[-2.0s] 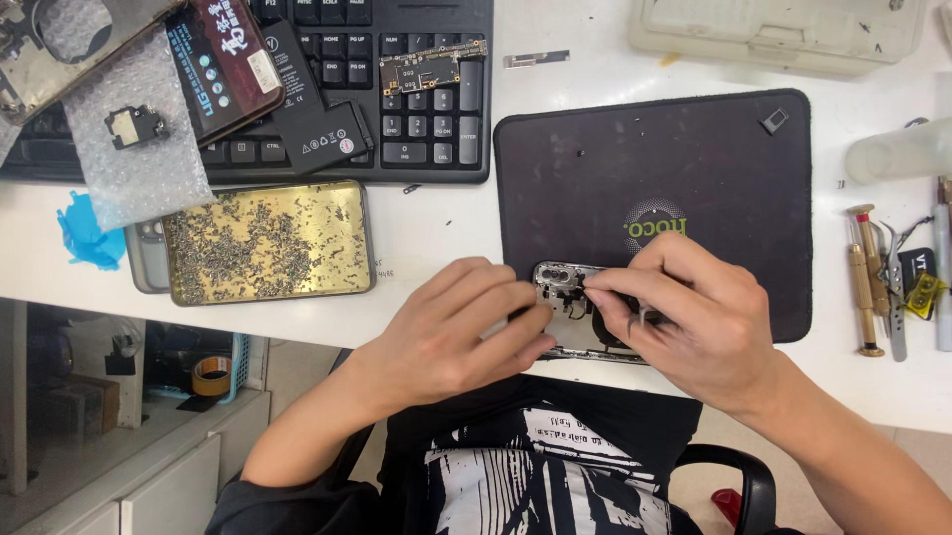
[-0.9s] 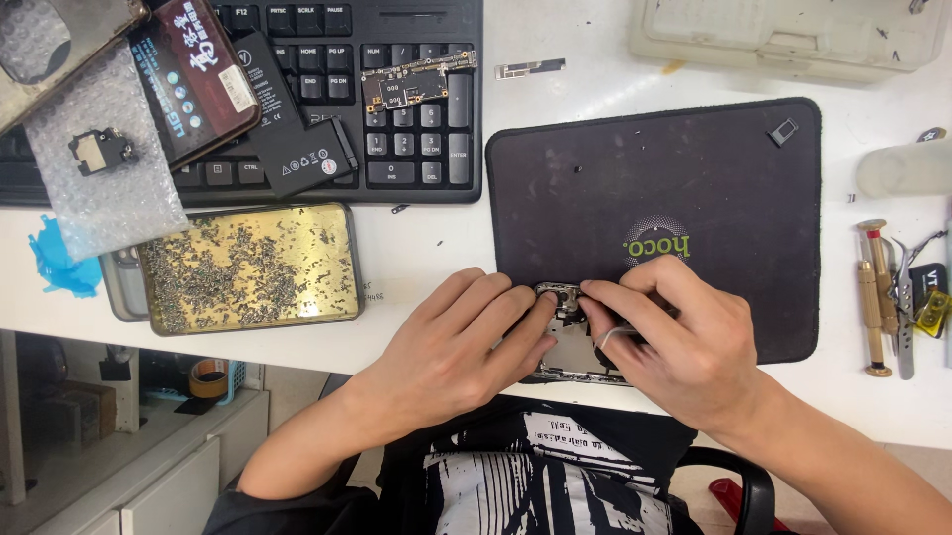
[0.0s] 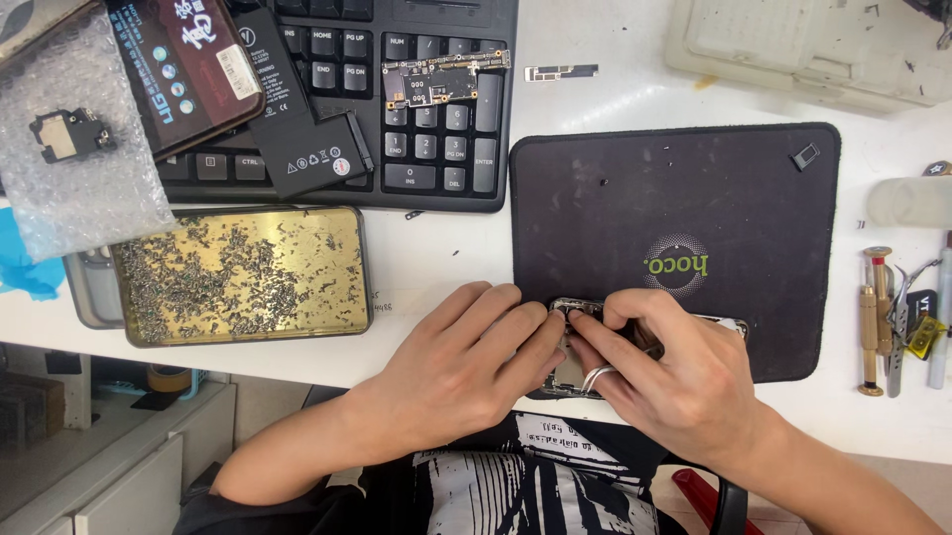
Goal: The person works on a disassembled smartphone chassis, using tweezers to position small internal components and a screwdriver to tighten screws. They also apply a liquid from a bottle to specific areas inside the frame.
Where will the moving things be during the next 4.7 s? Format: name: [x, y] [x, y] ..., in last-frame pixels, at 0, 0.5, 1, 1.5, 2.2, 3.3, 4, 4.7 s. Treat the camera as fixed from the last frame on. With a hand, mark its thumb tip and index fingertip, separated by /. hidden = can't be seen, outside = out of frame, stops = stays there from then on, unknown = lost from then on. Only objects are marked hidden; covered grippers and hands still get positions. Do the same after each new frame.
curved metal tweezers: [625, 364] [631, 360] [641, 351] [636, 356] [640, 352] [723, 382] [698, 372] [689, 361]
left hand: [550, 361]/[555, 315] [548, 363]/[563, 313] [553, 374]/[566, 342] [570, 382]/[572, 341] [569, 382]/[574, 341] [566, 377]/[574, 330] [567, 381]/[573, 330] [564, 384]/[564, 336]
right hand: [582, 347]/[580, 315] [596, 366]/[589, 319] [616, 362]/[579, 312] [619, 358]/[584, 315] [615, 361]/[581, 314] [629, 337]/[615, 323] [632, 327]/[623, 303] [619, 322]/[627, 303]

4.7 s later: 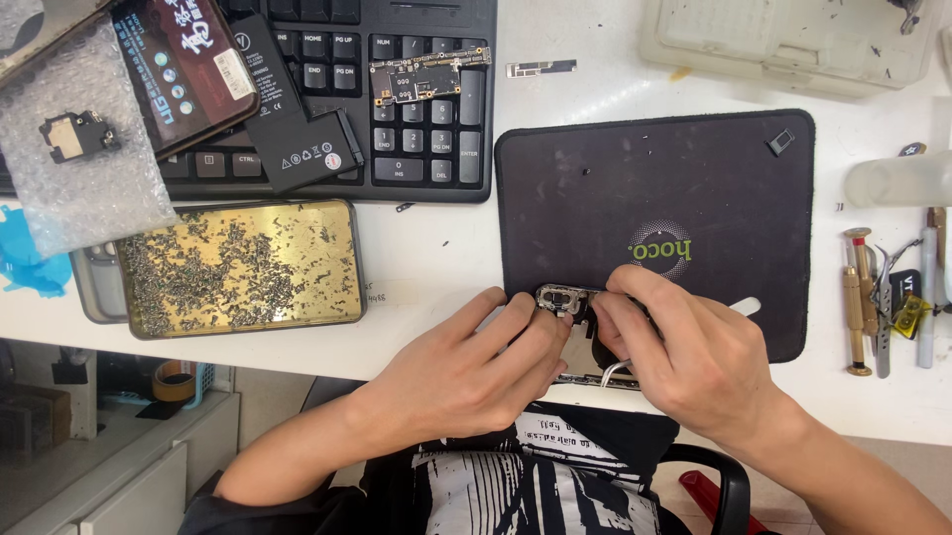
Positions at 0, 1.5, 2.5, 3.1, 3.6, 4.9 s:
curved metal tweezers: [674, 340] [664, 326] [695, 347] [696, 350] [702, 351] [881, 379]
left hand: [556, 367]/[555, 321] [546, 359]/[564, 313] [553, 364]/[565, 315] [555, 368]/[562, 314] [557, 365]/[558, 313] [569, 384]/[566, 315]
right hand: [607, 307]/[614, 288] [600, 296]/[605, 274] [613, 328]/[593, 296] [610, 330]/[594, 291] [609, 336]/[597, 289] [817, 320]/[839, 302]

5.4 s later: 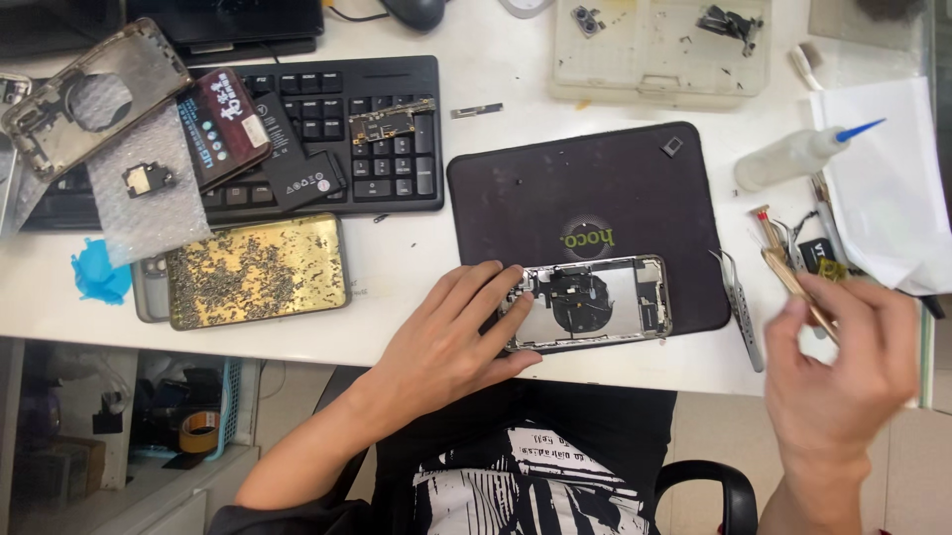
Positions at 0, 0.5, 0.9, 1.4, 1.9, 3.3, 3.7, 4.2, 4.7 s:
gold precision screwdriver: [796, 291] [680, 127] [669, 183] [637, 194] [648, 193] [658, 183] stops
right hand: [789, 295]/[802, 277] [702, 111]/[694, 113] [644, 191]/[695, 121] [608, 209]/[650, 155] [626, 199]/[672, 139] [638, 177]/[685, 126] stops

